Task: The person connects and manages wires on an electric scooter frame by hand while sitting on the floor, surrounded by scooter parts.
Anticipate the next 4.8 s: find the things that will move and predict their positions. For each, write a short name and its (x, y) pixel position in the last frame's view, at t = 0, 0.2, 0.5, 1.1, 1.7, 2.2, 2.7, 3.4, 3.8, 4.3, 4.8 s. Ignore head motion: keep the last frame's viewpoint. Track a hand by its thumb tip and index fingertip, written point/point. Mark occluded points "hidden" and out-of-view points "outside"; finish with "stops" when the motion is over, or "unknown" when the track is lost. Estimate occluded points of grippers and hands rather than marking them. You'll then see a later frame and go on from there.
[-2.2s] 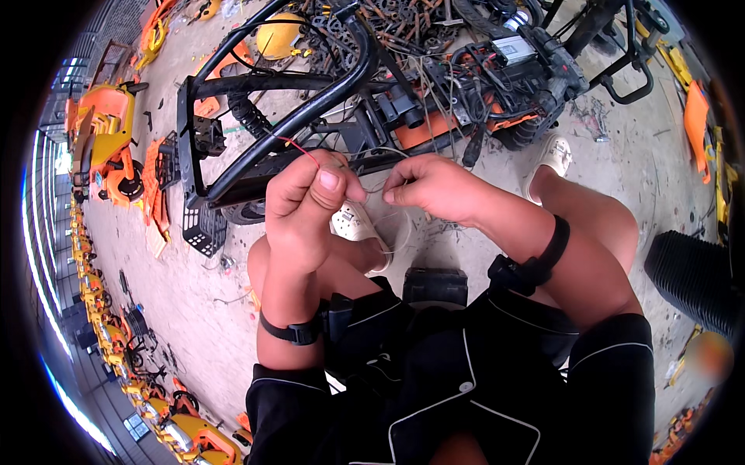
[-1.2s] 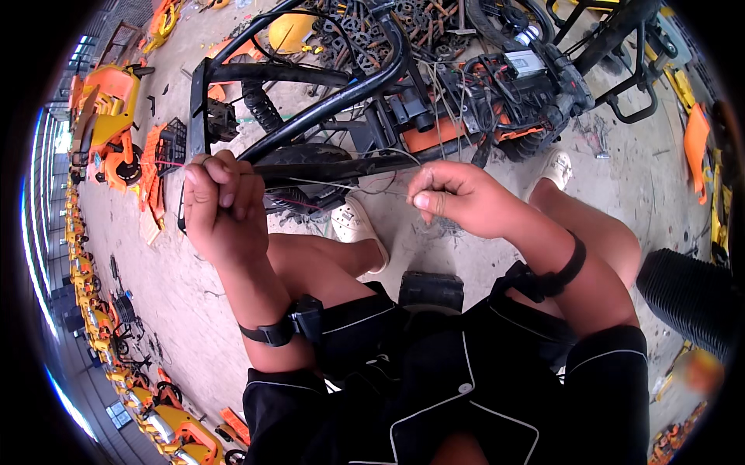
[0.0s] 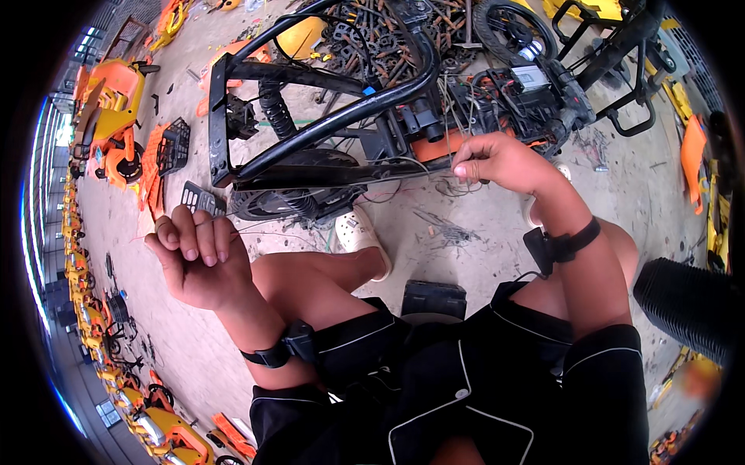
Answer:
thin grey cable with red inner wire: (349, 184) (358, 183) (361, 184) (401, 164) (412, 224) (409, 230) (444, 175) (451, 166) (447, 166) (430, 173) (437, 168)
left hand: (147, 238)/(173, 250) (148, 235)/(173, 249) (179, 214)/(212, 232) (265, 171)/(308, 185) (338, 211)/(360, 221) (356, 209)/(367, 221) (479, 259)/(467, 262) (480, 246)/(470, 248) (474, 238)/(463, 239) (459, 235)/(451, 236) (458, 222)/(449, 227)
right hand: (458, 171)/(458, 173) (466, 163)/(467, 169) (458, 181)/(461, 183) (466, 135)/(454, 151) (444, 156)/(413, 183) (427, 185)/(414, 204) (453, 124)/(446, 137) (486, 88)/(467, 101) (469, 94)/(436, 114) (450, 157)/(429, 143) (464, 139)/(437, 141)

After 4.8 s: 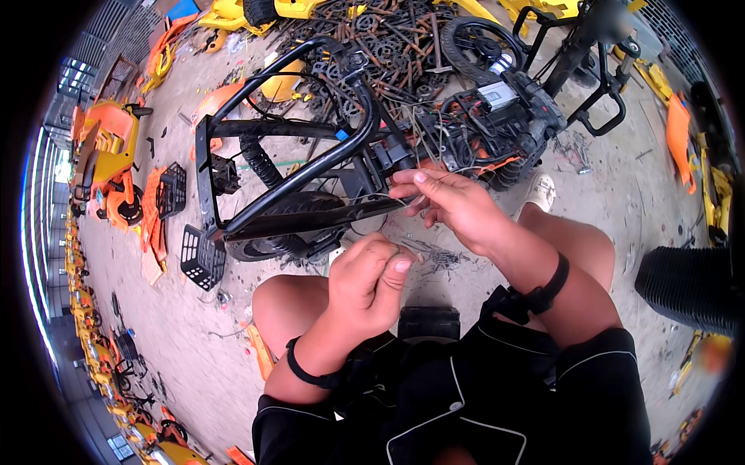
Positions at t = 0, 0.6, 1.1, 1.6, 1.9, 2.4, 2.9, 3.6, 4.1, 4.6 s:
thin grey cable with red inner wire: (393, 207) (392, 203) (390, 195) (398, 194) (400, 195) (418, 192) (432, 191) (440, 196) (439, 201) (421, 193)
left hand: (411, 257)/(405, 261) (344, 237)/(361, 255) (342, 242)/(355, 259) (363, 248)/(378, 265) (366, 247)/(381, 265) (398, 263)/(408, 281) (394, 274)/(403, 292) (381, 298)/(389, 313) (360, 306)/(371, 319) (320, 270)/(338, 290)
right hand: (419, 176)/(399, 179) (444, 156)/(425, 163) (448, 152)/(421, 150) (438, 134)/(419, 132) (440, 134)/(422, 136) (449, 124)/(434, 126) (479, 95)/(467, 95) (505, 87)/(493, 87) (517, 88)/(507, 86) (519, 79)/(517, 77)

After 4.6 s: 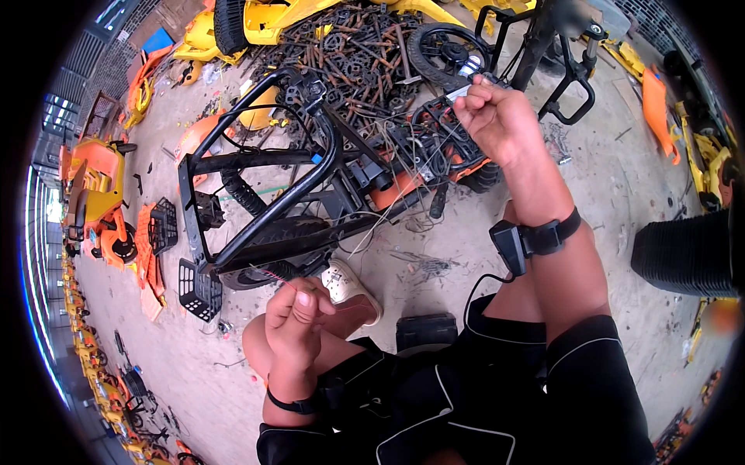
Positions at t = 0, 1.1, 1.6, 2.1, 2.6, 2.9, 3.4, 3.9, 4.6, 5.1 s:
thin grey cable with red inner wire: (390, 209) (368, 219) (360, 219) (357, 219) (338, 237) (335, 254) (329, 248) (320, 240) (319, 231) (332, 225)
left hand: (303, 292)/(323, 308) (265, 265)/(289, 283) (284, 244)/(310, 260) (293, 245)/(319, 263) (294, 243)/(323, 260) (273, 242)/(302, 258) (213, 274)/(236, 286) (189, 294)/(209, 303) (195, 291)/(217, 298) (208, 286)/(234, 294)
right hand: (479, 82)/(476, 81) (480, 91)/(467, 93) (408, 166)/(404, 174) (397, 181)/(387, 190) (375, 245)/(366, 226) (366, 268)/(360, 256) (407, 217)/(408, 229) (411, 187)/(414, 198) (425, 160)/(430, 169) (445, 149)/(449, 154)

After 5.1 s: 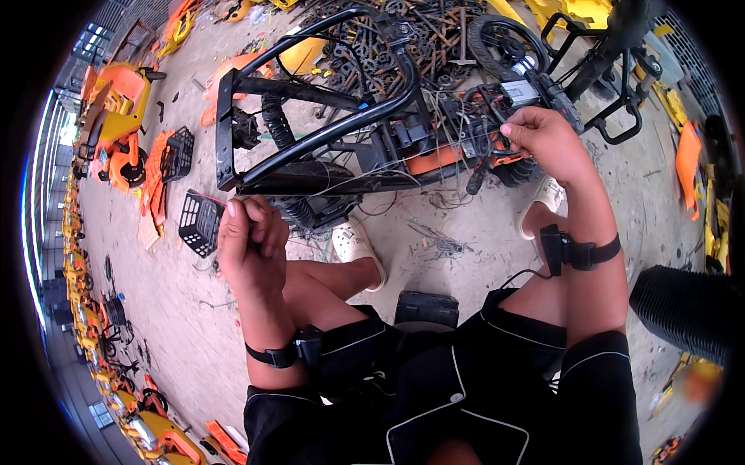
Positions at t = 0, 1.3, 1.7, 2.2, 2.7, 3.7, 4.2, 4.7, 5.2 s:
thin grey cable with red inner wire: (384, 167) (405, 171) (401, 201) (423, 183) (433, 172) (485, 183) (474, 196) (464, 196) (451, 195)
left hand: (228, 204)/(255, 219) (345, 170)/(363, 197) (361, 158)/(379, 189) (334, 136)/(361, 162) (349, 160)/(381, 182) (425, 182)/(462, 179) (463, 223)/(466, 218) (446, 221)/(442, 208) (428, 217)/(412, 209)
right hand: (504, 127)/(506, 133) (513, 110)/(525, 85) (417, 235)/(412, 205) (455, 188)/(442, 195) (465, 181)/(460, 185) (505, 171)/(505, 163) (496, 184)/(498, 175) (493, 191)/(496, 180) (490, 184)/(494, 179)

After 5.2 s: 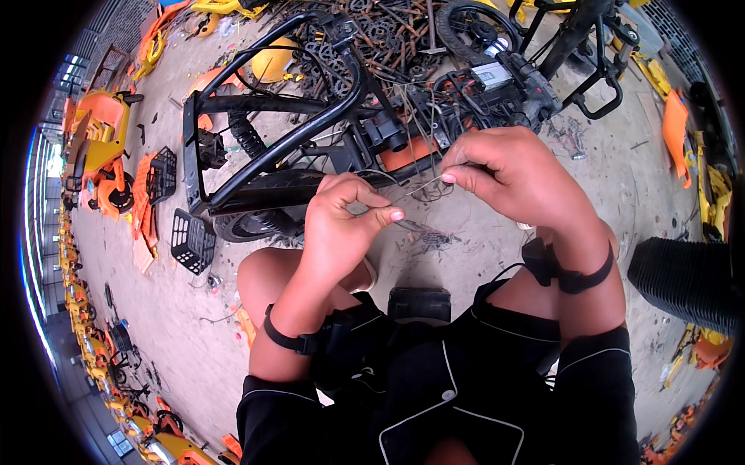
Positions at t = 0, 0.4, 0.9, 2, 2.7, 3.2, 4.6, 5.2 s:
thin grey cable with red inner wire: (416, 192) (417, 194) (417, 191) (438, 170) (443, 182) (442, 177) (463, 168) hidden
left hand: (397, 217)/(380, 210) (397, 213)/(415, 230) (391, 222)/(388, 214) (400, 204)/(406, 206) (403, 214)/(407, 217) (395, 218)/(385, 213) (385, 228)/(396, 238) (394, 289)/(397, 274)
right hand: (454, 177)/(458, 171) (446, 176)/(452, 169) (452, 175)/(461, 167) (487, 163)/(492, 157) (493, 162)/(495, 154) (499, 150)/(503, 142) (544, 124)/(546, 118) unknown

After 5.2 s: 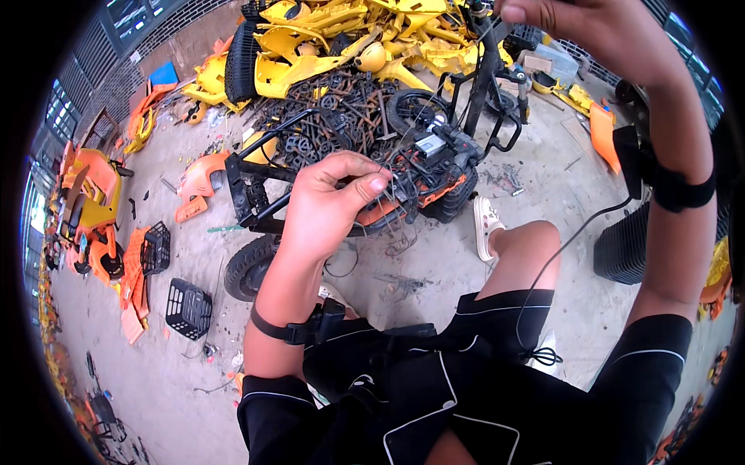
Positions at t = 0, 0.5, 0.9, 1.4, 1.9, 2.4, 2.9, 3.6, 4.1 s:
thin grey cable with red inner wire: (445, 99) (453, 81) (466, 72) (457, 117) (453, 122) (426, 140) (413, 179) (391, 217) (384, 222)
left hand: (386, 182)/(387, 177) (404, 164)/(389, 161) (415, 178)/(402, 173) (396, 218)/(412, 227) (402, 218)/(398, 209) (369, 210)/(362, 212) (388, 240)/(375, 206) (392, 225)/(396, 222) (374, 230)/(375, 225)
right hand: (502, 20)/(506, 13) outside outside (506, 22)/(510, 15) (508, 44)/(512, 33) (475, 77)/(483, 77) (451, 140)/(459, 137) (399, 212)/(403, 209) (432, 182)/(435, 174)

